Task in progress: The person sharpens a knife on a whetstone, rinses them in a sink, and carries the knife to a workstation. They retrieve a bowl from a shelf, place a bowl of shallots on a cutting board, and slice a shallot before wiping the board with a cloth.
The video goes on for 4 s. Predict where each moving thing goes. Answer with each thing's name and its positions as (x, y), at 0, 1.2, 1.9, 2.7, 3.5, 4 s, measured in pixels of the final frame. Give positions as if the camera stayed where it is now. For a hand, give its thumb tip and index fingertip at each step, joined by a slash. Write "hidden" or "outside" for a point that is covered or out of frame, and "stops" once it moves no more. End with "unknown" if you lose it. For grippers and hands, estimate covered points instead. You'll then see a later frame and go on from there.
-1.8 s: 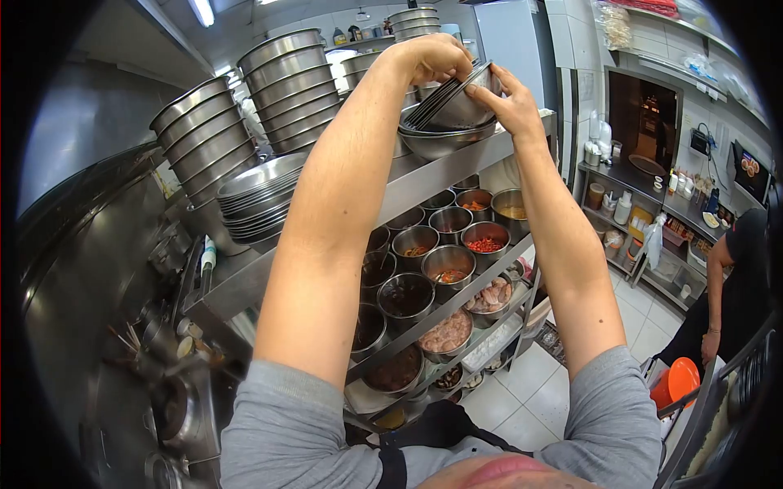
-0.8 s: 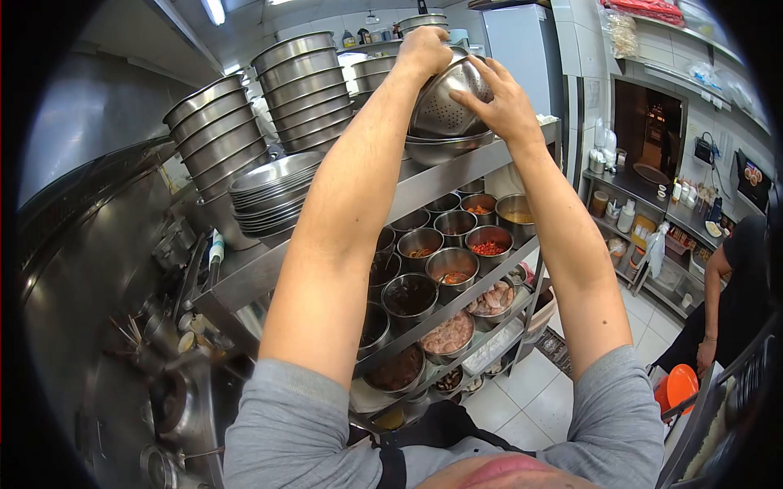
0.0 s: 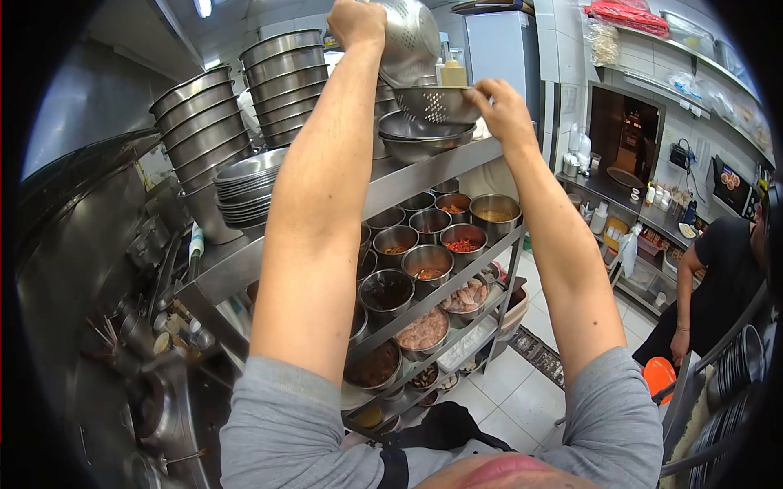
perforated steel bowl: (437, 104) outside outside outside stops
left hand: (357, 0)/outside (575, 380)/(582, 369) outside outside outside outside
right hand: (467, 93)/(476, 90) outside unknown

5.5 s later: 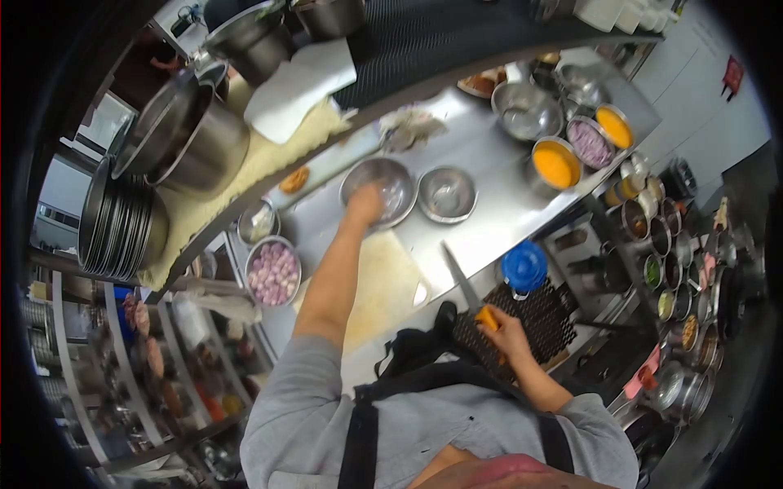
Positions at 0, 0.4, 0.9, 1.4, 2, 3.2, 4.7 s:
orange-handled knife: (472, 297) (485, 247) (481, 207) stops
white cutting board: (373, 287) (373, 287) (360, 292) (353, 292) (350, 288) (365, 295) (381, 305)
small steel bowl: (447, 194) (460, 177) (493, 146) stops
left hand: (375, 183)/(379, 170) (343, 258)/(340, 242) (314, 332)/(311, 335) (318, 333)/(313, 335) (322, 334)/(318, 334) (313, 330)/(311, 337) (315, 324)/(321, 317)
right hand: (480, 322)/(487, 301) (492, 263)/(493, 242) (489, 231)/(490, 208) (496, 248)/(499, 234) (450, 295)/(450, 283) (424, 292)/(431, 285) (437, 304)/(451, 316)

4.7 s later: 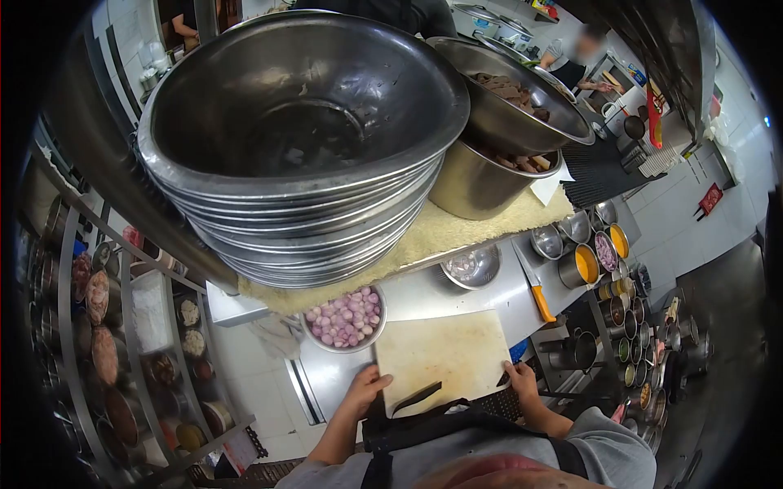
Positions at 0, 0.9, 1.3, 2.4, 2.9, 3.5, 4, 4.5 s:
white cutting board: (443, 359) (484, 350) (463, 284) (434, 260) stops
white wiping cloth: (487, 206) (487, 206) (487, 206) (492, 203) (514, 205) (578, 229) (581, 284) (542, 355)
left hand: (391, 373)/(392, 367) (454, 350)/(456, 342) (446, 289)/(444, 284) (490, 184)/(488, 179) (497, 153)/(493, 146) (587, 201)/(585, 194) (579, 296)/(572, 262) (513, 348)/(512, 338)
right hand: (506, 361)/(511, 372) (548, 362)/(541, 377) (545, 291)/(538, 298) (555, 340)/(551, 338) (561, 315)/(558, 310) (587, 240)/(590, 232) (602, 267)/(597, 264) (570, 344)/(575, 316)

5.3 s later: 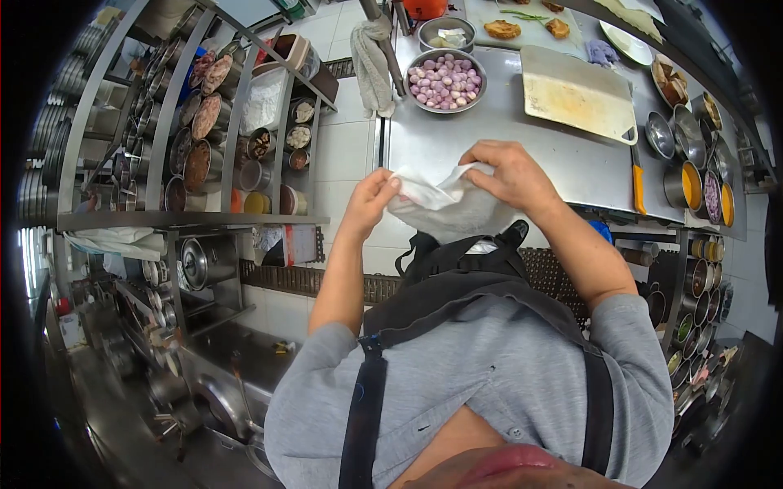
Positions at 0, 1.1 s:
white wiping cloth: (445, 202) (504, 127)
left hand: (400, 183)/(404, 182) (526, 116)/(523, 98)
right hand: (469, 171)/(466, 159) (576, 253)/(576, 253)

